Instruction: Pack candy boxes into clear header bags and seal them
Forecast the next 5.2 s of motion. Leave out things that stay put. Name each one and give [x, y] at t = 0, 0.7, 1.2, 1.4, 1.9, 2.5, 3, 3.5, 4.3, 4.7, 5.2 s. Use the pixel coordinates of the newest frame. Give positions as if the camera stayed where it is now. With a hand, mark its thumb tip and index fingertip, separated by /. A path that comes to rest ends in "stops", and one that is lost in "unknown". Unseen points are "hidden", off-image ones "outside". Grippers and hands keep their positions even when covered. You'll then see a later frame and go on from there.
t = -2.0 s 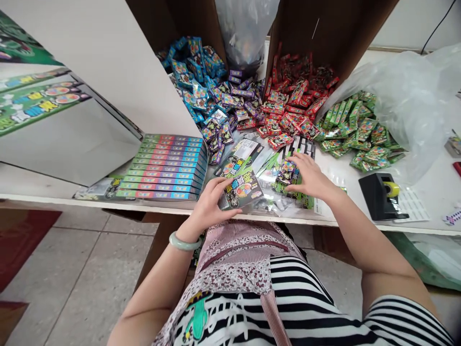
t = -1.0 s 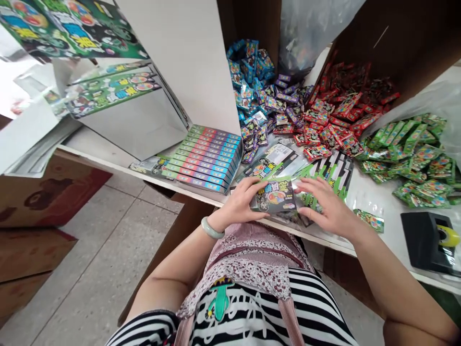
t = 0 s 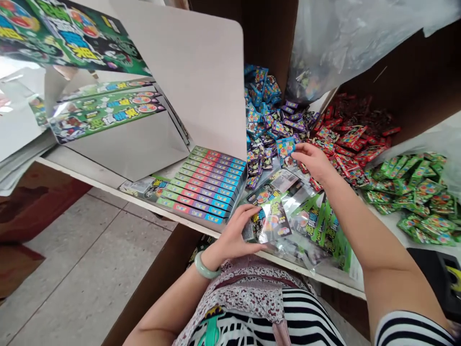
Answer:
clear header bag with printed card: [269, 223] [281, 232] [287, 240] [285, 235] [288, 262] [294, 278] [292, 283] [288, 285] [289, 264] [291, 266] [294, 279]
small blue candy box: [286, 148] [327, 223] [312, 229] hidden hidden hidden hidden hidden hidden hidden hidden
left hand: [266, 249]/[262, 209] [273, 251]/[275, 218] [278, 258]/[279, 223] [283, 256]/[276, 221] [282, 252]/[270, 214] [286, 240]/[281, 234] [293, 248]/[288, 245] [285, 261]/[285, 252] [280, 231]/[280, 229] [285, 232]/[283, 229] [295, 246]/[289, 244]
right hand: [290, 153]/[288, 146] [328, 228]/[332, 209] [308, 237]/[306, 216] [303, 241]/[302, 221] [313, 240]/[318, 225] [313, 247]/[308, 239] [303, 250]/[306, 246] [304, 259]/[303, 259] [375, 224]/[370, 219] [391, 240]/[387, 239] [298, 239]/[301, 241]

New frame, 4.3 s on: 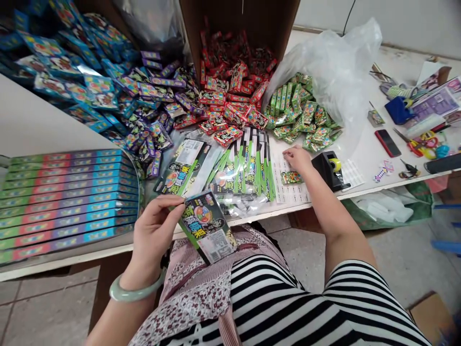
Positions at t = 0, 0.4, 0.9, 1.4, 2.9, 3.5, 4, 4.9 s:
clear header bag with printed card: [207, 228] [207, 229] [196, 240] [198, 235] outside [18, 185] [53, 172] hidden
left hand: [185, 205]/[181, 203] [187, 204]/[184, 202] [183, 211]/[185, 212] [192, 205]/[185, 206] unknown
right hand: [286, 156]/[283, 154] [291, 162]/[290, 162] [185, 203]/[193, 202] [187, 202]/[193, 197] [4, 160]/outside [57, 189]/[30, 183] [67, 207]/[55, 188] [84, 158]/[107, 147]

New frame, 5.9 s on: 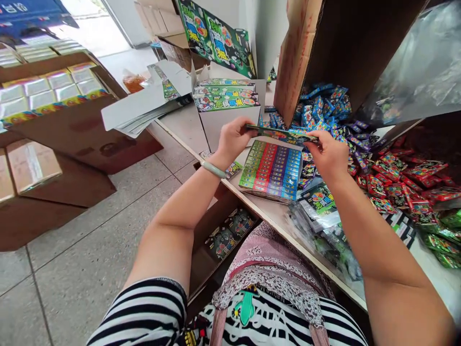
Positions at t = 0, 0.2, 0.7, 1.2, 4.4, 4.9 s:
printed display box filled with candy packs: [272, 168] [273, 172] [270, 174] [265, 179] hidden hidden
left hand: [255, 134]/[253, 128] [249, 164]/[249, 151] [244, 186]/[246, 174] [245, 188]/[247, 176] unknown
right hand: [306, 143]/[306, 135] [297, 184]/[297, 162] [290, 200]/[289, 184] [296, 203]/[292, 187] outside outside

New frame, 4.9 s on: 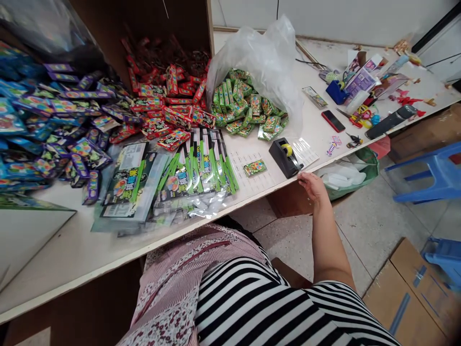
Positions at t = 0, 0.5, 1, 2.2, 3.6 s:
right hand: [300, 172]/[302, 176] [252, 187]/[250, 187] unknown

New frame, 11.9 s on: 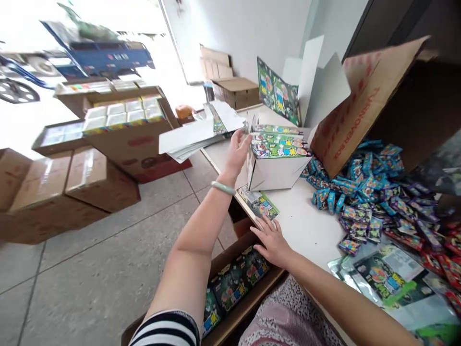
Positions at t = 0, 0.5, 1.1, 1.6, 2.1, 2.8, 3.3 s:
empty printed display box with white lid: [278, 168] [282, 172] [277, 167] [241, 193] [231, 213] [205, 233] [312, 207]
stack of nested empty display boxes: [278, 137] [285, 142] [283, 129] [246, 151] [249, 172] [277, 163] [270, 158]
left hand: [252, 137]/[243, 128] [268, 144]/[263, 135] [253, 119]/[264, 128] [217, 169]/[217, 163] [197, 214]/[200, 188] [167, 225]/[166, 216] [295, 187]/[287, 187]
right hand: [256, 246]/[249, 229] [314, 160]/[319, 155] [310, 144]/[307, 145] [278, 167]/[281, 161] [271, 171]/[277, 153] [299, 174]/[307, 159] [344, 247]/[338, 229]

